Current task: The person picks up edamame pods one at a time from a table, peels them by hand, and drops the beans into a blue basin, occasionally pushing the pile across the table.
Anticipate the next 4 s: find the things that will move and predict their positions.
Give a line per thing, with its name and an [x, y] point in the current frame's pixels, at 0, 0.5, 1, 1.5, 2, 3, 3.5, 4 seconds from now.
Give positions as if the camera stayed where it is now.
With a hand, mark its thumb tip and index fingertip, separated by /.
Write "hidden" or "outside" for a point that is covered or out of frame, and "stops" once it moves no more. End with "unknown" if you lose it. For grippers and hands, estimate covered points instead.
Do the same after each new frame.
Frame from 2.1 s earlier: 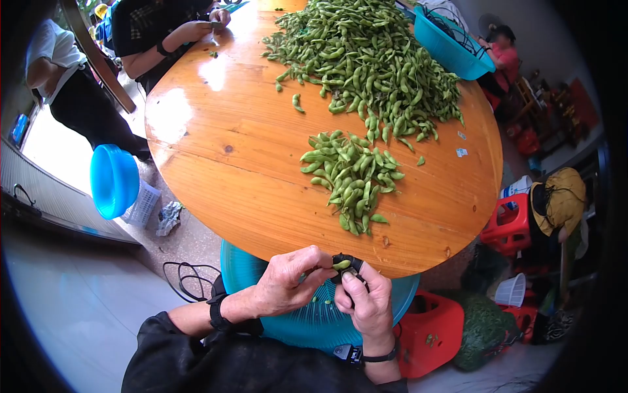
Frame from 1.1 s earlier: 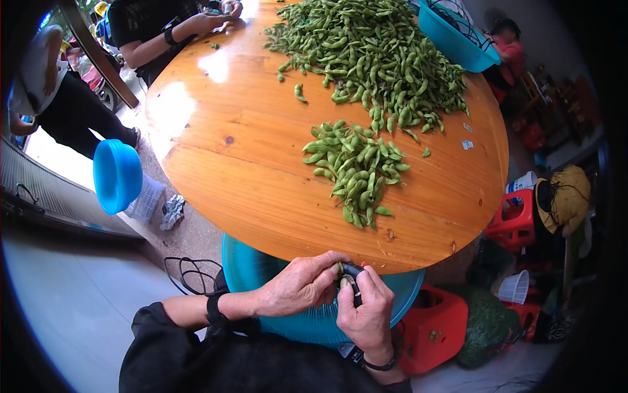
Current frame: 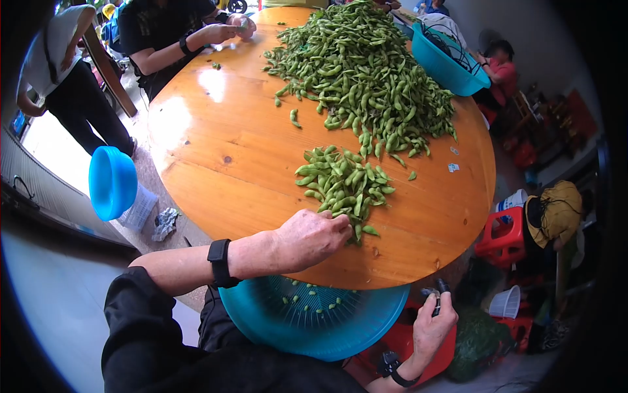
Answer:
green edamame pod: hidden [313, 225] [343, 258] [335, 278] [333, 289] [341, 262] [349, 249] [347, 261]
left hand: [325, 242]/[345, 233] [314, 240]/[318, 228] [332, 267]/[329, 264] [323, 287]/[318, 275] [335, 302]/[332, 274] [334, 261]/[347, 249] [346, 255]/[359, 249] [346, 254]/[343, 275]
right hand: [432, 297]/[432, 294] [370, 281]/[367, 263] [346, 271]/[335, 259] [343, 285]/[332, 272] [336, 300]/[335, 290] [346, 275]/[347, 271] [352, 263]/[355, 257] [358, 268]/[348, 265]

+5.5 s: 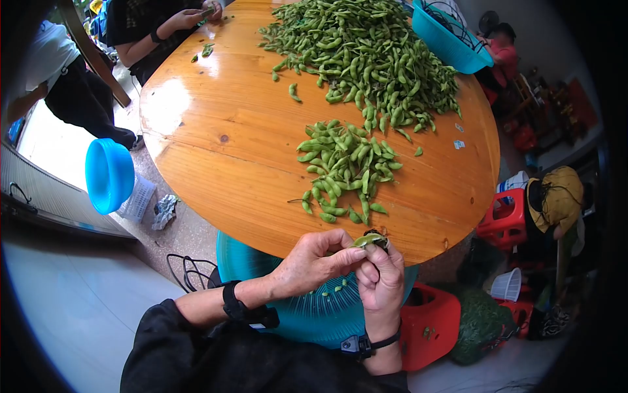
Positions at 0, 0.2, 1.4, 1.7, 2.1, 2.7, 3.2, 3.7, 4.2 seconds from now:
thin brown twig: [294, 200] [294, 200] [294, 200] [294, 200] [294, 200] [294, 200] [294, 200] [269, 165] [223, 146]
left hand: [360, 253]/[355, 260] [357, 250]/[355, 262] [305, 254]/[310, 247] [297, 264]/[303, 259] [290, 291]/[298, 286] [158, 209]/[158, 213] [279, 205]/[283, 195] [261, 175]/[258, 171] [297, 207]/[312, 199]
right hand: [373, 245]/[369, 241] [373, 244]/[370, 240] [441, 291]/[439, 294] [440, 291]/[437, 292] [443, 287]/[439, 291] [450, 266]/[447, 266] [417, 252]/[417, 247] [400, 252]/[399, 245] [375, 254]/[373, 241]

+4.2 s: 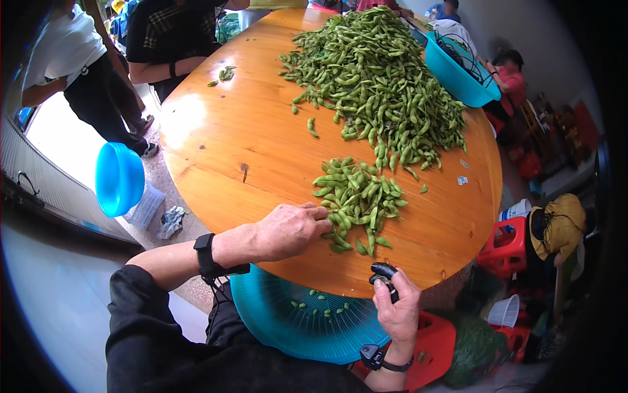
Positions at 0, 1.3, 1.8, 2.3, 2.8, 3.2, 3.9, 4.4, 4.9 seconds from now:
green edamame pod: [327, 235] [354, 272] [347, 274] [351, 278] [346, 273] [346, 274] [360, 276] stops
left hand: [310, 238]/[324, 231] [346, 278]/[344, 283] [341, 279]/[335, 279] [338, 269]/[339, 283] [346, 276]/[341, 282] [343, 274]/[353, 277] [348, 270]/[343, 284] [351, 278]/[346, 291] [349, 276]/[351, 285]
right hand: [378, 283]/[377, 272] [361, 270]/[351, 268] [351, 283]/[345, 268] [357, 283]/[349, 272] [352, 283]/[346, 278] [354, 284]/[355, 276] [364, 283]/[363, 271] [359, 281]/[359, 274] [358, 281]/[362, 270]

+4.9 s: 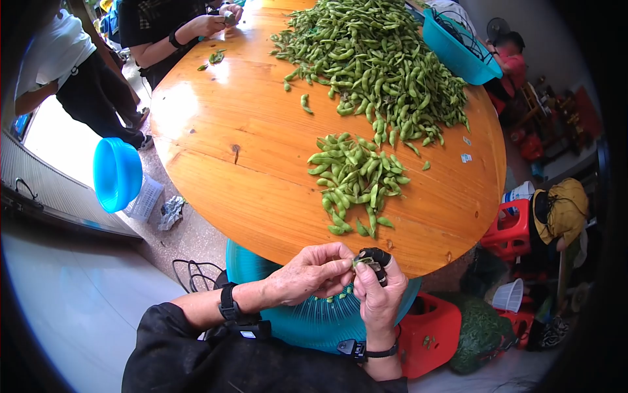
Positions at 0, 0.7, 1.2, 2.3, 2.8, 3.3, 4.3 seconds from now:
green edamame pod: [337, 230] [339, 230] [354, 259] [343, 269] hidden hidden hidden
green edamame pod: [341, 223] [341, 223] [341, 223] [341, 223] [341, 223] [350, 223] [362, 250]
left hand: [349, 260]/[351, 269] [329, 235]/[335, 224] [348, 270]/[343, 264] [341, 270]/[348, 255] [340, 287]/[364, 254] [333, 238]/[348, 227] [351, 257]/[348, 251]
right hand: [359, 265]/[362, 253] [452, 278]/[455, 267] [362, 270]/[352, 253] [353, 279]/[356, 273] [351, 279]/[362, 274] [459, 287]/[466, 285] [368, 259]/[356, 256]

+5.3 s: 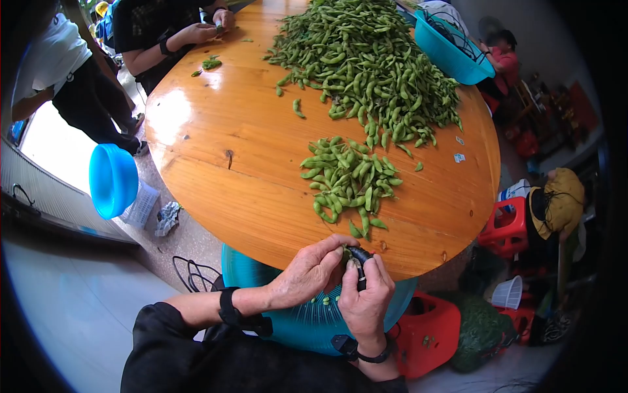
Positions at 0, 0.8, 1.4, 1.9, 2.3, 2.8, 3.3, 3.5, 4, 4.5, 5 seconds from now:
green edamame pod: [347, 253] [350, 252] [387, 258] hidden hidden hidden hidden hidden hidden hidden hidden
green edamame pod: [327, 217] [327, 217] [327, 217] [326, 214] [343, 236] [355, 258] [348, 269] [348, 267] [451, 279] hidden hidden
thin brown twig: [230, 162] [230, 162] [230, 162] [230, 162] [230, 162] [230, 162] [230, 162] [230, 162] [230, 162] [206, 135] [203, 131]
left hand: [337, 250]/[356, 248] [348, 249]/[366, 241] [352, 284]/[374, 268] [307, 211]/[326, 202] [334, 249]/[332, 240] [342, 268]/[334, 260] [346, 281]/[352, 257] [337, 276]/[347, 258] [337, 302]/[358, 258] [231, 183]/[216, 154] [306, 204]/[328, 194]
right hand: [352, 265]/[357, 264] [357, 265]/[362, 263] [396, 269]/[391, 266] [445, 281]/[444, 271] [360, 260]/[352, 247] [357, 266]/[345, 258] [353, 279]/[347, 280] [348, 279]/[349, 282] [452, 288]/[455, 288] [449, 286]/[451, 276] [421, 279]/[422, 265]

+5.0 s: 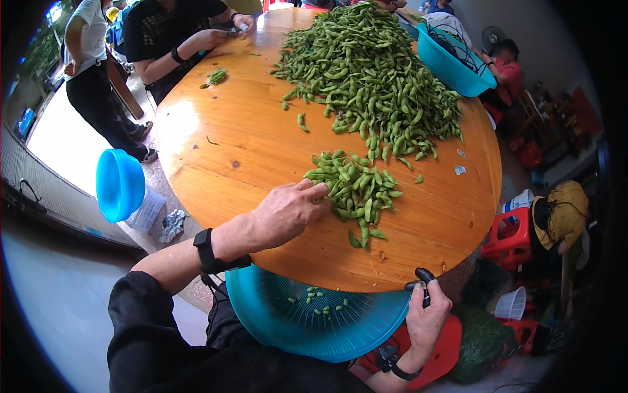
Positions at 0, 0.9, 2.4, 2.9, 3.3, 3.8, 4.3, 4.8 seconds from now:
green edamame pod: hidden [332, 260] [347, 268] [351, 245] [350, 244] [355, 253] [355, 261] [349, 257]
left hand: [308, 213]/[329, 205] [322, 248]/[324, 246] [341, 291]/[337, 276] [343, 259]/[347, 259] [347, 257]/[354, 258] [346, 257]/[344, 264] [343, 261]/[340, 266] [342, 267]/[337, 260]
right hand: [419, 288]/[420, 275] [343, 277]/[340, 263] [354, 286]/[346, 285] [350, 271]/[350, 265] [360, 263]/[360, 260] [367, 266]/[356, 264] [358, 267]/[348, 259] [349, 269]/[344, 272]

